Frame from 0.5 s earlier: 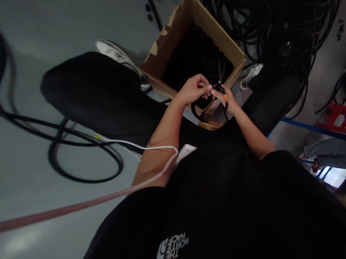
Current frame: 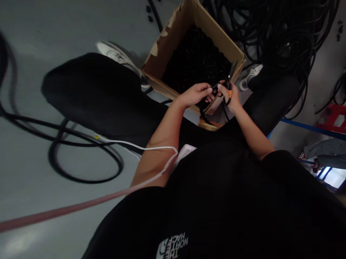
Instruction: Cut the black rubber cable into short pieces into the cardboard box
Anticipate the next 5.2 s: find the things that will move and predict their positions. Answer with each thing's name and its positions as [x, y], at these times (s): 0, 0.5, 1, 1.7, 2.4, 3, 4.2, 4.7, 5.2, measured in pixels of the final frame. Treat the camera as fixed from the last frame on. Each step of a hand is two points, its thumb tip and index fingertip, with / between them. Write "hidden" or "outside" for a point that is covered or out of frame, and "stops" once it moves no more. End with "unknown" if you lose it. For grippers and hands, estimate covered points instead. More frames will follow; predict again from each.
orange and black scissors: [228, 88] [227, 88] [226, 89] [227, 88] [227, 88] hidden [218, 96] stops
black rubber cable: [202, 111] [204, 111] [207, 111] [207, 112] [207, 112] [209, 112] [192, 111] [191, 112] [189, 111]
left hand: [220, 87]/[212, 93] [220, 95]/[206, 90] [219, 95]/[212, 93] [220, 98]/[210, 92] [218, 101]/[208, 94] [216, 94]/[211, 90] [214, 82]/[206, 85] [214, 88]/[207, 91] [213, 83]/[203, 88]

